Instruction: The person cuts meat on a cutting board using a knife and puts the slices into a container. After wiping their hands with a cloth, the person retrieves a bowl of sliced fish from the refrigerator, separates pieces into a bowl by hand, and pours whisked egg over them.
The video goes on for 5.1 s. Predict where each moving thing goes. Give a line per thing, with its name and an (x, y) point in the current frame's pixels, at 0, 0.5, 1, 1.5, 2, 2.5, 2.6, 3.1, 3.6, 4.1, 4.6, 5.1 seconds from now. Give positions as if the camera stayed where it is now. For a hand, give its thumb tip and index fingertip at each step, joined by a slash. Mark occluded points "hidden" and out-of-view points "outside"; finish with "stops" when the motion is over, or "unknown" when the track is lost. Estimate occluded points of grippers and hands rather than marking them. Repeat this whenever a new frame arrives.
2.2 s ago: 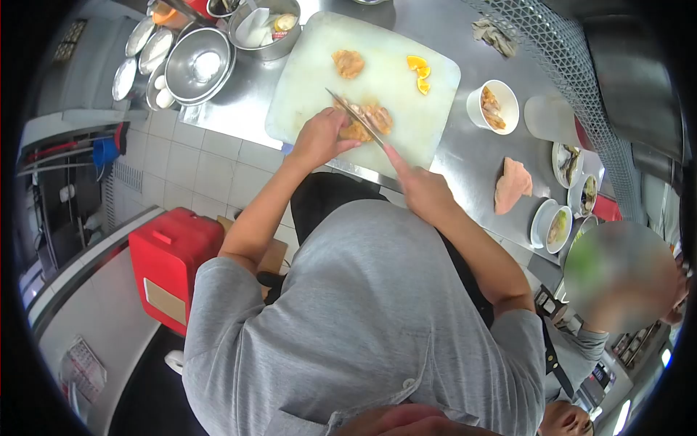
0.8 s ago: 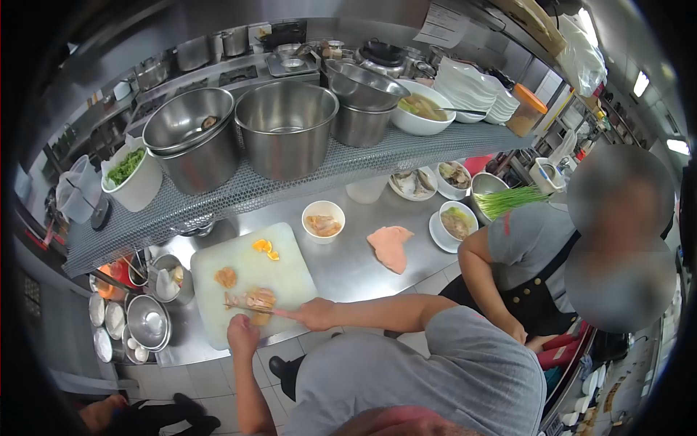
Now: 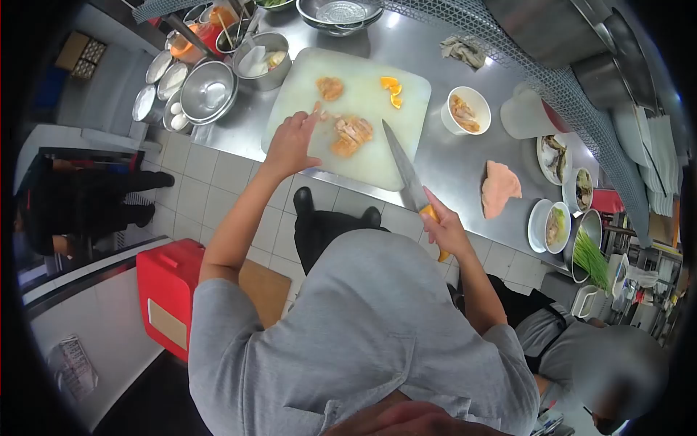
knife with orange handle: (414, 187) (400, 186) (409, 182) (499, 164) (431, 181) (419, 175) (420, 178) (416, 162) (405, 148) (406, 150) (399, 150) (396, 146)
large portion of sliced meat: (352, 134) (360, 134) (390, 121) (466, 108) stops
small piece of meat: (330, 88) (330, 88) (330, 88) (330, 88) (343, 98) (374, 127) (375, 130) (379, 127) stops
left hand: (316, 161)/(318, 114) (342, 147)/(364, 112) (379, 132)/(382, 107) (451, 92)/(460, 76) (332, 104)/(329, 96) (361, 130)/(366, 115) (361, 126)/(365, 114) (364, 130)/(367, 124) (366, 129)/(367, 121) (365, 134)/(364, 125) (366, 131)/(365, 125) (351, 126)/(352, 104)
right hand: (424, 217)/(426, 190) (405, 210)/(407, 185) (411, 190)/(415, 168) (495, 180)/(506, 160) (438, 209)/(443, 179) (424, 199)/(429, 168) (425, 203)/(428, 172) (429, 189)/(426, 159) (424, 181)/(413, 151) (418, 180)/(416, 145) (408, 177)/(403, 145) (411, 180)/(404, 146)

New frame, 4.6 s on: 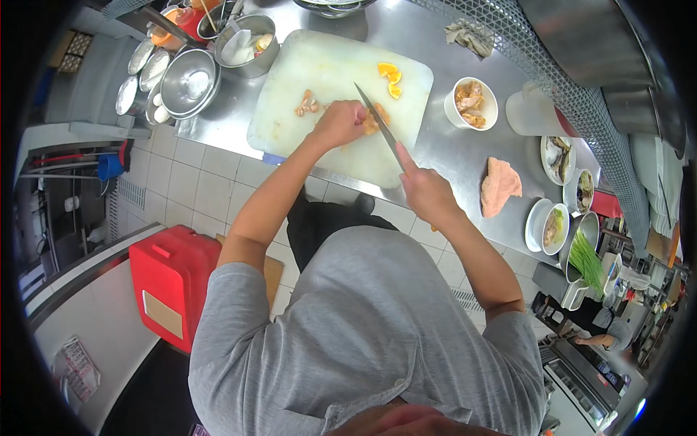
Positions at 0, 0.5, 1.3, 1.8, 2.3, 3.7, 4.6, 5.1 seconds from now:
knife with orange handle: (395, 149) (393, 146) (394, 152) (409, 181) (503, 174) (462, 171) (502, 203) (443, 188)
small piece of meat: (375, 119) (375, 120) (375, 120) (385, 117) (488, 110) (482, 107) hidden hidden
small meat bits: (307, 104) (307, 104) (307, 104) (307, 104) (307, 104) (438, 80) (483, 106) hidden
left hand: (360, 125)/(359, 118) (343, 122)/(345, 97) (350, 140)/(352, 94) (365, 128)/(388, 103) (466, 100)/(487, 85) (440, 93)/(441, 70) (462, 105)/(455, 98) (340, 107)/(339, 96)
right hand: (405, 179)/(401, 144) (407, 184)/(402, 147) (408, 181)/(403, 146) (413, 205)/(418, 175) (497, 190)/(513, 165) (459, 184)/(465, 156) (493, 223)/(508, 201) (448, 214)/(452, 185)

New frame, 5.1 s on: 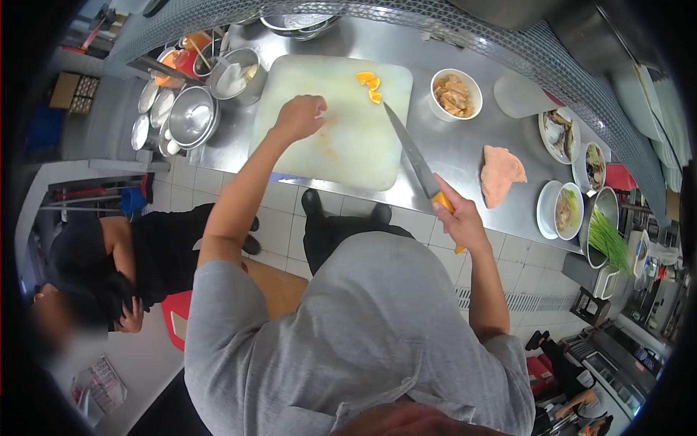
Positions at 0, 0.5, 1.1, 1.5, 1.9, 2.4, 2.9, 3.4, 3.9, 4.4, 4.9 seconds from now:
knife with orange handle: (427, 180) (390, 152) (400, 156) (397, 144) (408, 143) (383, 159) (365, 144) (346, 113) (332, 112) stops
white paper bowl: (454, 95) (454, 95) (454, 95) (454, 95) (454, 95) (454, 95) (454, 95) (454, 95) (454, 95) (448, 141) (452, 160)
steel pot of food scraps: (237, 76) (237, 76) (237, 78) (230, 79) (241, 215) (303, 207) (289, 207) (242, 211) (233, 75) (241, 65) (243, 78)
left hand: (322, 120)/(321, 110) (290, 124)/(287, 121) (230, 95)/(236, 106) (208, 103)/(211, 108) (215, 225)/(214, 231) (284, 215)/(279, 222) (269, 216)/(268, 223) (218, 222)/(220, 226) (210, 95)/(214, 96) (218, 81)/(220, 82) (214, 87)/(213, 91)
right hand: (437, 206)/(438, 177) (405, 182)/(396, 156) (413, 186)/(410, 160) (412, 176)/(402, 151) (422, 173)/(413, 146) (404, 185)/(388, 162) (381, 168)/(366, 147) (364, 141)/(352, 122) (434, 145)/(444, 131) (447, 174)/(453, 169) (388, 119)/(393, 109)

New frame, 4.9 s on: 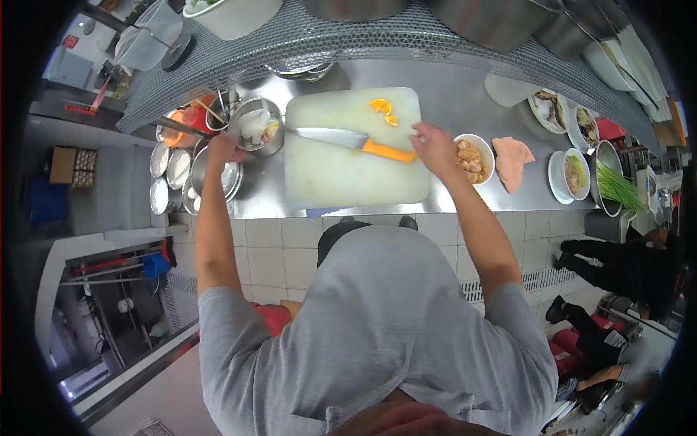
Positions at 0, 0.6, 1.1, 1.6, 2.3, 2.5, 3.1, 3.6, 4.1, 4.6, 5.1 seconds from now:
white paper bowl: (472, 160) (472, 160) (472, 160) (472, 160) (472, 160) (472, 160) (481, 161) (503, 221) (497, 387) (536, 426) (542, 415)
orange slice: (391, 120) (391, 125) (478, 170) (478, 175) (478, 175) (478, 175) (478, 175) (488, 219) (478, 375) (521, 416) hidden
orange slice: (386, 108) (386, 108) (384, 109) (377, 108) (471, 150) (471, 150) (471, 150) (481, 190) (494, 362) (533, 413) hidden
orange slice: (377, 105) (377, 105) (377, 105) (377, 105) (377, 105) (370, 103) (380, 116) (470, 200) (483, 354) (530, 404) hidden
left hand: (233, 140)/(231, 144) (350, 104)/(347, 95) (378, 103)/(378, 96) (374, 110)/(365, 104) (446, 133)/(445, 125) (380, 106)/(379, 93) (382, 117)/(381, 112) (491, 202)/(503, 194) (512, 294)/(528, 294) (499, 350)/(505, 345) (491, 354)/(495, 342)
right hand: (413, 138)/(415, 128) (399, 129)/(400, 127) (485, 166)/(486, 160) (393, 112)/(394, 107) (494, 152)/(494, 149) (503, 183)/(504, 184) (478, 181)/(475, 191) (489, 230)/(480, 235) (472, 378)/(468, 373) (518, 416)/(517, 413) (532, 410)/(530, 407)

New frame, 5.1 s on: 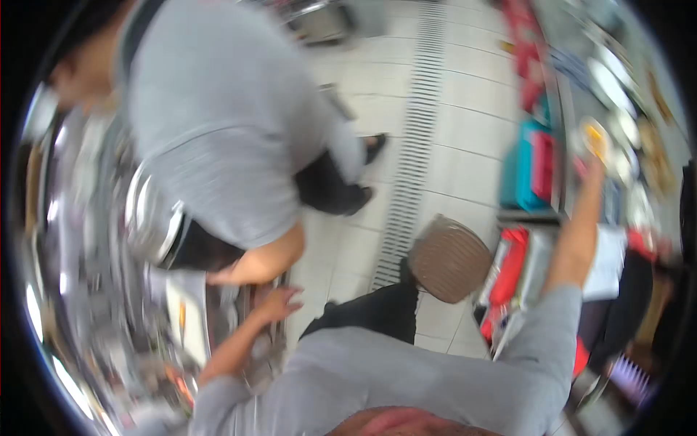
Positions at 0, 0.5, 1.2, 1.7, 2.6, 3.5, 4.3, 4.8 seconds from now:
white paper bowl: (595, 141) (572, 246) hidden hidden hidden hidden hidden hidden
left hand: (302, 307)/(301, 291) (256, 349)/(246, 326) outside (237, 397)/(253, 389) outside outside/(214, 431) outside/(175, 435) (132, 410)/(135, 409)
right hand: (590, 149)/(586, 151) (407, 305)/(408, 310) (234, 314)/(244, 317) (222, 394)/(240, 405) (291, 396)/(295, 392) (303, 322)/(308, 311) (226, 370)/(232, 366) (196, 378)/(201, 376)

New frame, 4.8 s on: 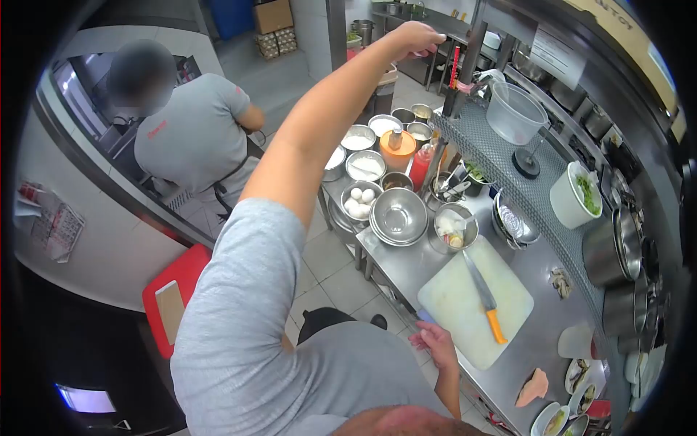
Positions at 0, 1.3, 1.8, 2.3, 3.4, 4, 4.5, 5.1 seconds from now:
white towel: hidden hidden hidden hidden (238, 238) (213, 233) (253, 232) (244, 241)

